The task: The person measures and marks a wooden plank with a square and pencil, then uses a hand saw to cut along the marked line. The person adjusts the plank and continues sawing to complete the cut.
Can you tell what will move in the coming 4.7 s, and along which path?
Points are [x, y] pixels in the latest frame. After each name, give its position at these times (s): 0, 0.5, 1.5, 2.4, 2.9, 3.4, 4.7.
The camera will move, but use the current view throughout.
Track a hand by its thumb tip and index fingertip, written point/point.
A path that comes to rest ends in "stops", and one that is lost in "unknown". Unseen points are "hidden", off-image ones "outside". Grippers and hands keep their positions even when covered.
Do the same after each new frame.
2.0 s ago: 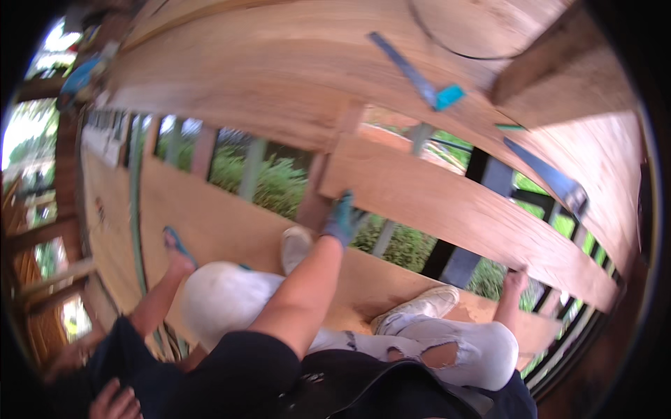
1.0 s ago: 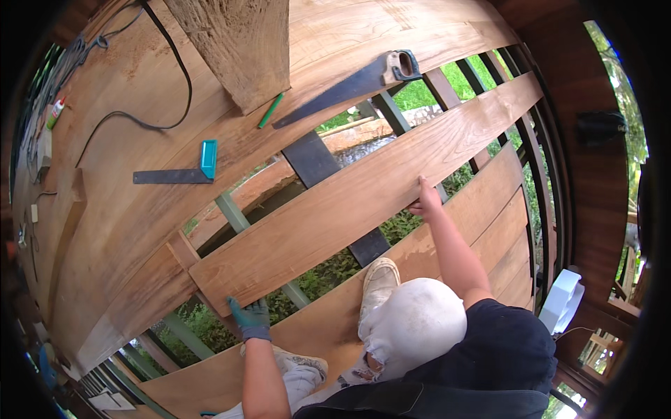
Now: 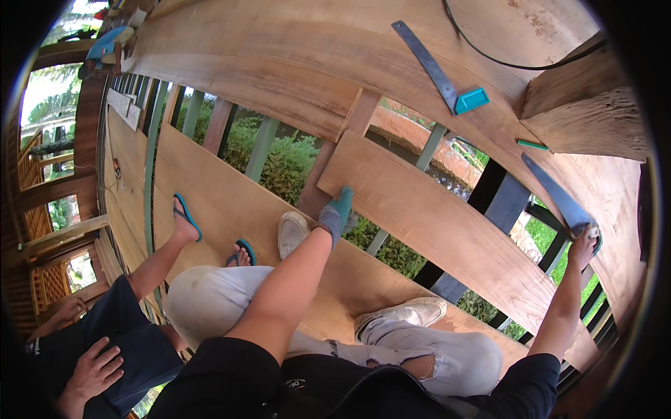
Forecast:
light wooden plank: [461, 236] [470, 256] [470, 256] [470, 256] [470, 256] [470, 256] [473, 241]
hand saw: [563, 201] [574, 248] outside outside [209, 32] [237, 90] [257, 32]
try square with teal handle: [440, 80] [440, 80] [440, 80] [440, 80] [440, 80] [442, 75] [425, 56]
left hand: [348, 189]/[351, 205] [411, 201]/[405, 228] [157, 164]/[173, 178] outside [440, 5]/[452, 13] [465, 106]/[460, 125] [335, 189]/[360, 200]
right hand: [584, 240]/[591, 223] [568, 307]/[572, 304] [496, 98]/[505, 74] outside outside/[186, 5] [234, 34]/[224, 52] outside

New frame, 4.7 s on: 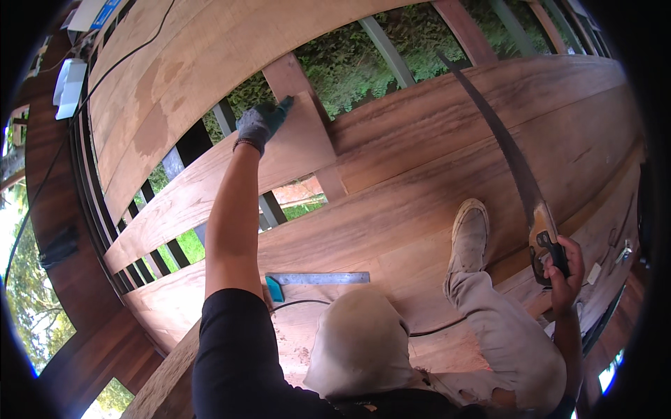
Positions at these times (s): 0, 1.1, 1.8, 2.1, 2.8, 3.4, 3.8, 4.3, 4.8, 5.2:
light wooden plank: [199, 194] [229, 174] [229, 168] [229, 167] [225, 165] [222, 165] [223, 164] [225, 163] [223, 173] [226, 177]
hand saw: [521, 173] [414, 158] [398, 166] [391, 168] [396, 163] [398, 161] [395, 150] [400, 166] [391, 144] [389, 141]
left hand: [292, 98]/[276, 113] [343, 76]/[337, 84] [342, 76]/[332, 84] [340, 75]/[332, 84] [343, 73]/[332, 86] [339, 74]/[329, 85] [339, 75]/[331, 85] [338, 75]/[330, 85] [346, 76]/[338, 84] [346, 75]/[338, 84]
right hand: [554, 265]/[560, 236] [431, 244]/[449, 234] [407, 254]/[428, 235] [401, 261]/[422, 239] [404, 247]/[423, 226] [405, 238]/[423, 217] [401, 228]/[417, 208] [407, 236]/[424, 218] [411, 219]/[424, 210] [410, 221]/[424, 210]

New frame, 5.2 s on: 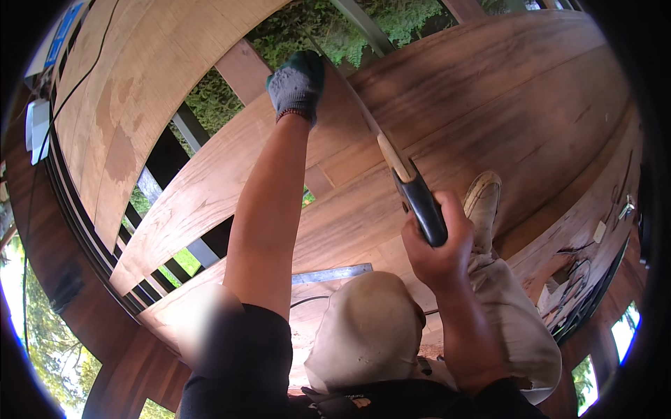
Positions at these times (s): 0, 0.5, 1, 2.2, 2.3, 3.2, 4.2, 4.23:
hand saw: [377, 131] [387, 143] [372, 116] [380, 121] [394, 152] [379, 124] stops
right hand: [412, 224]/[427, 210] [421, 228]/[435, 216] [414, 208]/[423, 196] [415, 210]/[423, 201] [423, 227]/[433, 218] [413, 207]/[421, 199] [407, 193]/[418, 190] [407, 195]/[418, 193]

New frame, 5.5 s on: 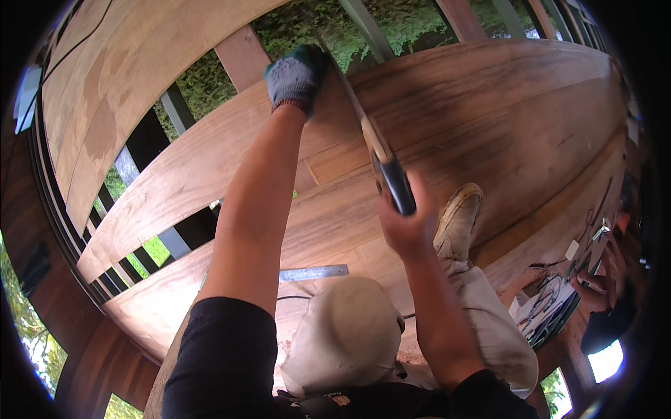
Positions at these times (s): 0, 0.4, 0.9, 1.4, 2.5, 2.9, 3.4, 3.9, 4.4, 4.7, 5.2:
hand saw: [364, 117] [366, 123] [374, 146] [371, 126] [379, 148] [378, 148] [373, 138] [368, 115] [369, 131] [368, 117] [370, 138]
right hand: [389, 197]/[397, 189] [391, 204]/[400, 198] [399, 213]/[409, 212] [397, 199]/[405, 192] [403, 215]/[412, 211] [403, 214]/[411, 211] [398, 204]/[406, 200] [391, 192]/[398, 187] [393, 203]/[400, 201] [392, 191]/[398, 185] [394, 209]/[402, 208]

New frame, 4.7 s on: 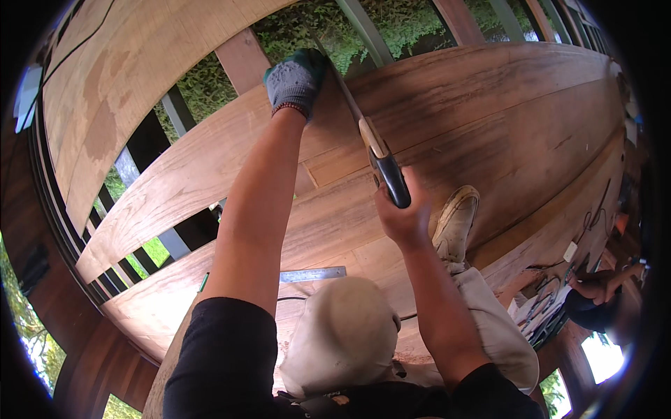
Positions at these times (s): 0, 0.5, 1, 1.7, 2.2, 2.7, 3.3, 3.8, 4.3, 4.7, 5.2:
light wooden plank: [183, 175] [179, 176] [178, 180] [180, 177] [176, 186] [186, 174] [274, 149] [150, 151] [143, 142] [138, 148] [157, 132]
hand saw: [362, 120] [364, 141] [368, 156] [367, 152] [436, 111] [432, 123] [405, 171] [423, 130] [394, 133] [358, 89] [562, 193]
left hand: [319, 53]/[306, 61] [311, 53]/[299, 63] [310, 54]/[298, 63] [312, 53]/[299, 63] [308, 51]/[297, 49] [374, 173]/[367, 132] [302, 94]/[286, 78] [280, 23]/[249, 20] [280, 70]/[250, 25] [272, 74]/[247, 25] [250, 62]/[242, 34]
right hand: [386, 193]/[392, 187] [389, 211]/[396, 210] [390, 218]/[398, 219] [388, 217]/[395, 213] [445, 212]/[458, 206] [440, 231]/[451, 223] [413, 227]/[419, 219] [432, 214]/[439, 208] [415, 216]/[426, 204] [392, 166]/[400, 159] [559, 258]/[566, 251]

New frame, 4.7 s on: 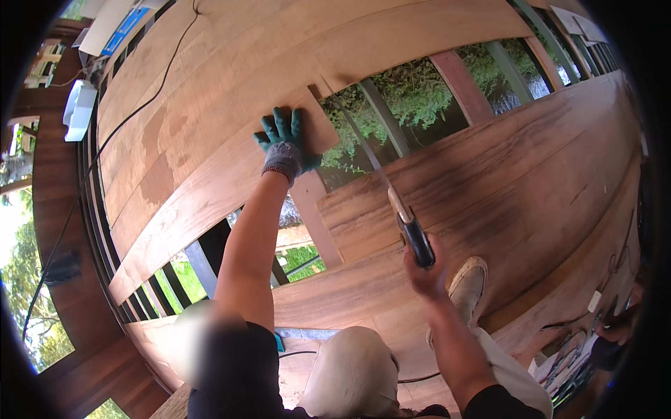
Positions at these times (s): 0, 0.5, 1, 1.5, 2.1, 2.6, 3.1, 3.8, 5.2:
light wooden plank: [199, 204] [215, 193] [197, 204] [231, 322] [290, 333] [311, 341] [185, 386] [186, 366] [176, 334]
hand saw: [385, 180] [564, 257] [558, 365] [608, 315] [613, 294] [575, 325] [534, 344] [488, 387] [458, 415]
left hand: [317, 157]/[295, 110] [298, 142]/[291, 116] [285, 159]/[286, 125] [328, 303]/[341, 269] [366, 334]/[379, 313] [384, 282]/[350, 258] [407, 242]/[359, 237] [398, 160]/[343, 166] [338, 128]/[292, 149]
right hand: [410, 247]/[417, 240] [562, 318]/[569, 310] [519, 414]/[522, 413] [562, 371]/[566, 367] [562, 362]/[568, 357] [532, 384]/[536, 381] [503, 408]/[510, 405] outside outside

